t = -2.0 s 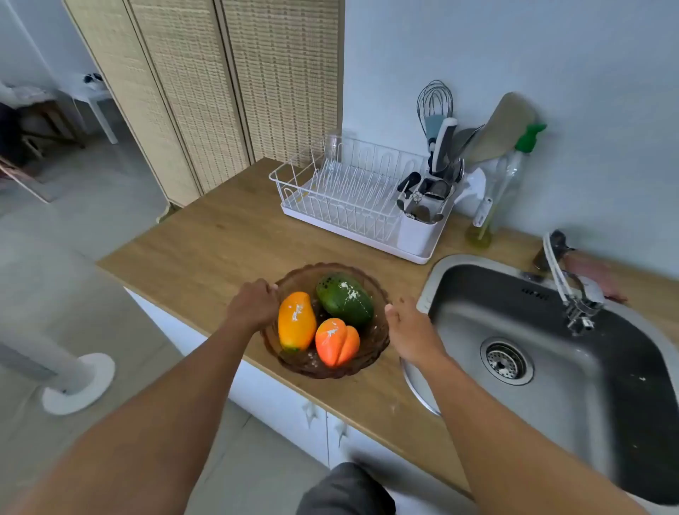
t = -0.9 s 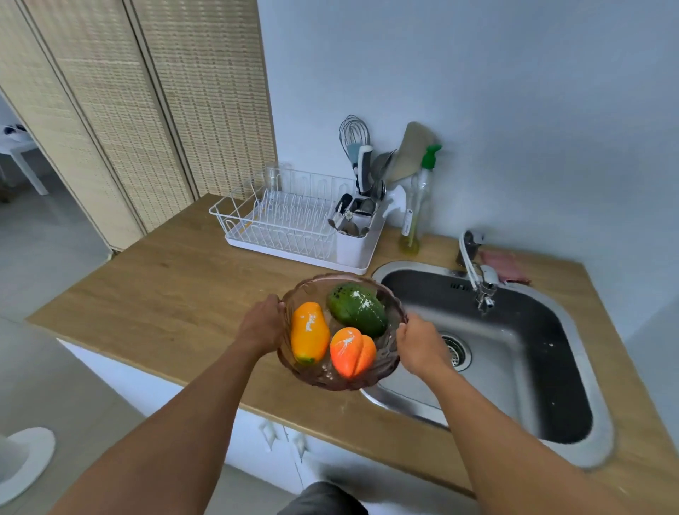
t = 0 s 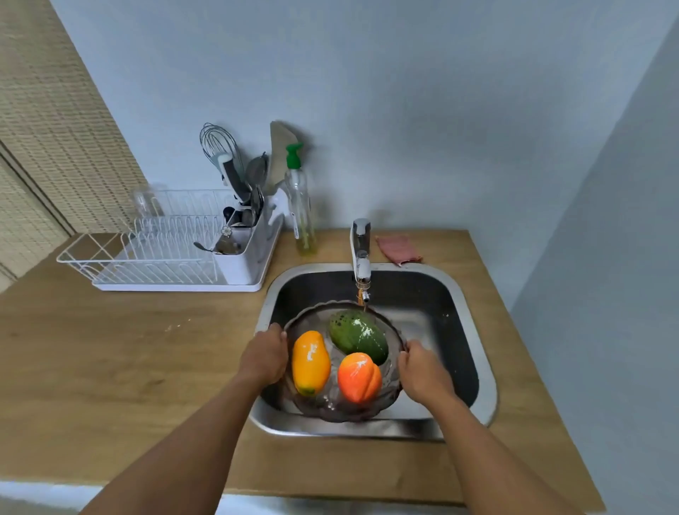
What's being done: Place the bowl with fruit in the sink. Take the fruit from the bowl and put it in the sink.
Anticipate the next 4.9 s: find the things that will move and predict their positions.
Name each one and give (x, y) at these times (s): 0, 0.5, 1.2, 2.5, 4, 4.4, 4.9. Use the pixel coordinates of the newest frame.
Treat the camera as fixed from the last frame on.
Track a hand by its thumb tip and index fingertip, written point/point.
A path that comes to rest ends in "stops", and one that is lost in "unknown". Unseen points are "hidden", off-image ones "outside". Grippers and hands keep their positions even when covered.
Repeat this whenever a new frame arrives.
brown glass bowl with scalloped rim: (344, 361) (363, 353) (370, 370) stops
yellow-orange oblong mango: (311, 362) (311, 362) (311, 362) (311, 362) (311, 362) (345, 336) (345, 341)
green avocado: (359, 336) (359, 336) (359, 336) (359, 336) (359, 336) (375, 333) (372, 335)
left hand: (283, 328)/(279, 340) (312, 330)/(310, 335) (321, 348)/(320, 354) (328, 313)/(325, 314) (334, 335)/(335, 333) (357, 355)/(339, 341) (356, 388)/(342, 350)
right hand: (403, 346)/(403, 353) (414, 350)/(414, 352) (419, 368)/(420, 370) (405, 306)/(402, 313) (388, 260)/(384, 269) (371, 360)/(387, 335) (367, 367)/(388, 337)

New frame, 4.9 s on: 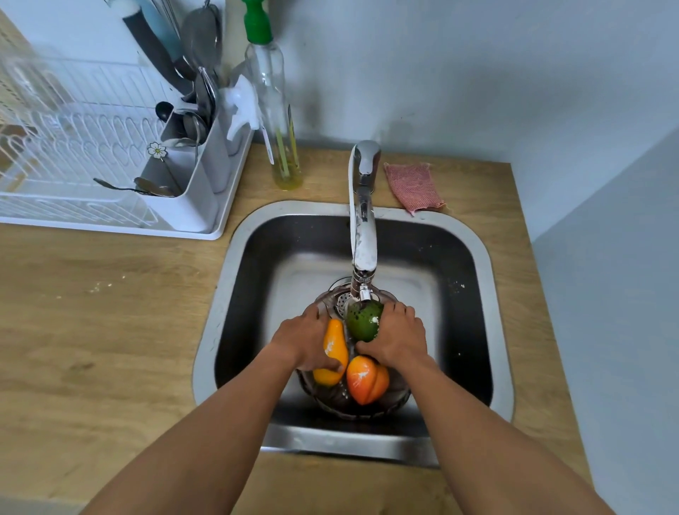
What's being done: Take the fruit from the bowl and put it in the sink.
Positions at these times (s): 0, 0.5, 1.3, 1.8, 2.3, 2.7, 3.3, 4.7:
brown glass bowl with scalloped rim: (353, 356) (353, 356) (353, 356) (353, 356) (353, 356) (353, 356) (353, 356) (339, 350)
yellow-orange oblong mango: (330, 353) (330, 351) (327, 352) (332, 349) (303, 280) (301, 278) (293, 282) (292, 281)
green avocado: (367, 322) (410, 267) (409, 279) (409, 284) (409, 290) stops
red-orange peach: (367, 379) (367, 379) (367, 379) (367, 379) (367, 379) (367, 379) (367, 379) (421, 368)
left hand: (341, 369)/(327, 315) (342, 368)/(329, 315) (342, 365)/(328, 315) (347, 366)/(330, 312) (315, 298)/(296, 247) (305, 296)/(289, 242) (304, 304)/(281, 281) (277, 344)/(274, 341)
right hand: (356, 342)/(384, 303) (392, 287)/(431, 253) (395, 296)/(429, 264) (410, 300)/(427, 279) (394, 316)/(400, 303) (387, 337)/(386, 332) (378, 342)/(378, 336) (411, 386)/(429, 345)

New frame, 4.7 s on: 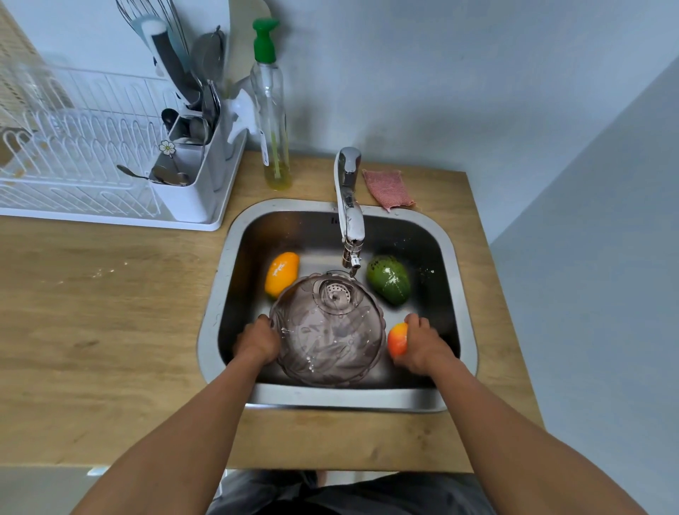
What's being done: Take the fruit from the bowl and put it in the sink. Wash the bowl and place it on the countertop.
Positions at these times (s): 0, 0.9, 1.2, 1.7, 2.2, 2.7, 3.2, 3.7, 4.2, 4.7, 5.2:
brown glass bowl with scalloped rim: (328, 329) (327, 329) (329, 328) (343, 280) (351, 276) (349, 285) (349, 294) (368, 297) (362, 297) (344, 295) (366, 306)
red-orange peach: (401, 341) (401, 358) (408, 361) stops
left hand: (271, 327)/(267, 327) (274, 330)/(268, 329) (282, 343)/(285, 336) (282, 266)/(293, 266) (292, 256)/(300, 264) (295, 269)/(299, 272) (298, 279)/(302, 278) (305, 287)/(315, 287) (306, 284)/(304, 271) (287, 270)/(293, 272) (302, 283)/(307, 281)
right hand: (393, 356)/(407, 321) (391, 357)/(404, 318) (396, 322)/(407, 302) (400, 216)/(395, 216) (350, 170)/(353, 196) (346, 153)/(343, 170) (385, 262)/(381, 261) (317, 318)/(306, 304) (383, 305)/(389, 313) (327, 318)/(331, 324) (340, 282)/(352, 267)

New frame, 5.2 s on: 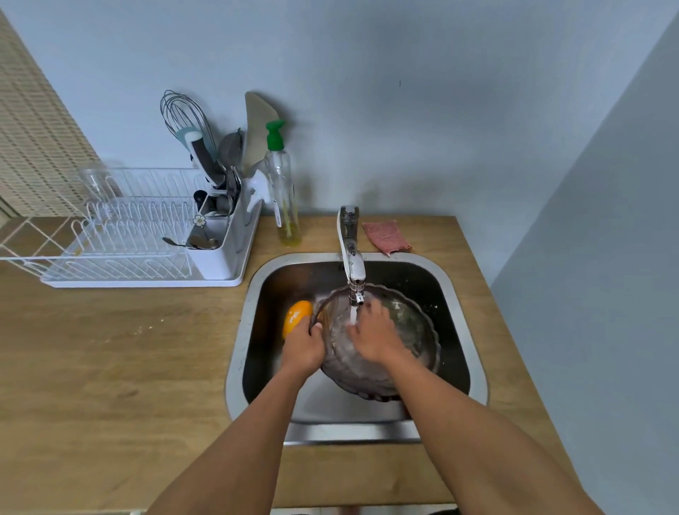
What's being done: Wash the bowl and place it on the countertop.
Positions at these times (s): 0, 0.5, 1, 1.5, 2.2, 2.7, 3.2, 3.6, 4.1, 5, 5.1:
brown glass bowl with scalloped rim: (376, 342) (364, 340) (375, 346) (357, 336) (364, 334) (355, 338) (381, 335) (383, 324) (335, 327) (303, 323) (294, 326)
left hand: (315, 324)/(320, 323) (308, 325)/(310, 323) (314, 325)/(315, 322) (302, 311)/(302, 309) (308, 304)/(310, 304) (300, 316)/(300, 317) (330, 348)/(335, 346) (337, 351)/(338, 335) (284, 304)/(285, 299) (277, 298)/(279, 267) (271, 296)/(273, 263)
right hand: (350, 321)/(360, 308) (355, 369)/(376, 388) (353, 317)/(361, 306) (372, 350)/(382, 366) (325, 347)/(319, 356) (402, 337)/(411, 334) (434, 308)/(432, 316) (437, 301)/(431, 299) (377, 354)/(374, 348) (326, 359)/(320, 369) (318, 350)/(315, 356)

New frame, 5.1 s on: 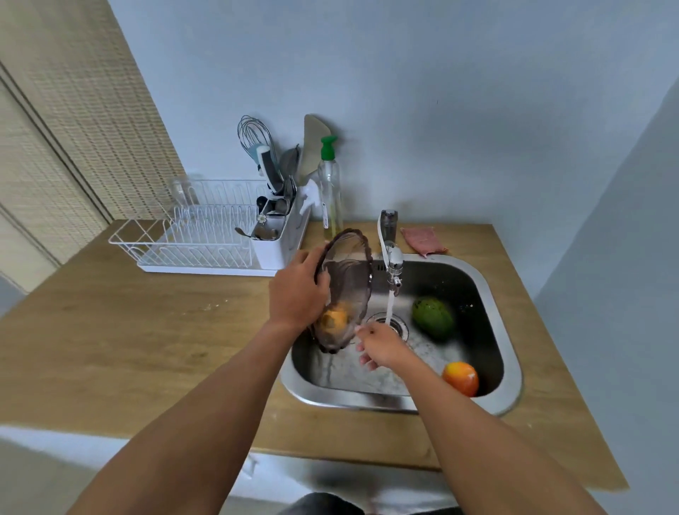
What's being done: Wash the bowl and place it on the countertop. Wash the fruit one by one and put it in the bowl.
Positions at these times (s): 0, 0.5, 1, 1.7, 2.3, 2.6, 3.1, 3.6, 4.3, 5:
brown glass bowl with scalloped rim: (342, 291) (345, 248) (344, 263) (330, 274) (279, 316) (253, 330) (220, 330) (210, 331) stops
left hand: (323, 269)/(325, 243) (330, 236)/(336, 197) (349, 253)/(348, 216) (305, 266)/(301, 230) (223, 333)/(221, 314) (203, 349)/(194, 344) (167, 365)/(161, 358) (235, 322)/(234, 321) (343, 344)/(334, 335) (346, 328)/(322, 318)
right hand: (358, 328)/(355, 334) (324, 312)/(323, 307) (331, 328)/(324, 327) (346, 330)/(343, 326) (332, 336)/(333, 334) (304, 340)/(306, 342) (269, 352)/(279, 328) (315, 325)/(306, 330) (374, 340)/(366, 345) (389, 353)/(380, 357)

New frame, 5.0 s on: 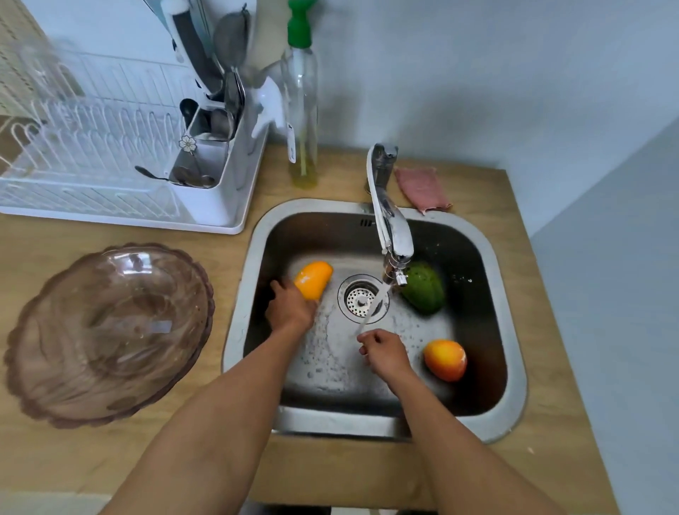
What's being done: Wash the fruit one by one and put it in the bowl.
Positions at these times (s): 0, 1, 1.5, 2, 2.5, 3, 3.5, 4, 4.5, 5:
yellow-orange oblong mango: (311, 282) (372, 325) (369, 324) (366, 322) (367, 324) (364, 324) (327, 314) (334, 342) (304, 325) (248, 294)
left hand: (315, 300)/(285, 284) (366, 322)/(357, 317) (357, 320)/(357, 311) (351, 315)/(353, 310) (352, 317)/(352, 313) (358, 323)/(345, 316) (335, 314)/(314, 270) (342, 343)/(333, 289) (306, 319)/(280, 275) (207, 301)/(199, 273)
right hand: (369, 338)/(357, 341) (387, 323)/(374, 333) (383, 316)/(380, 312) (380, 314)/(376, 312) (368, 314)/(373, 313) (378, 324)/(368, 323) (374, 330)/(373, 324) (367, 345)/(373, 322) (344, 336)/(355, 310) (298, 299)/(299, 278)

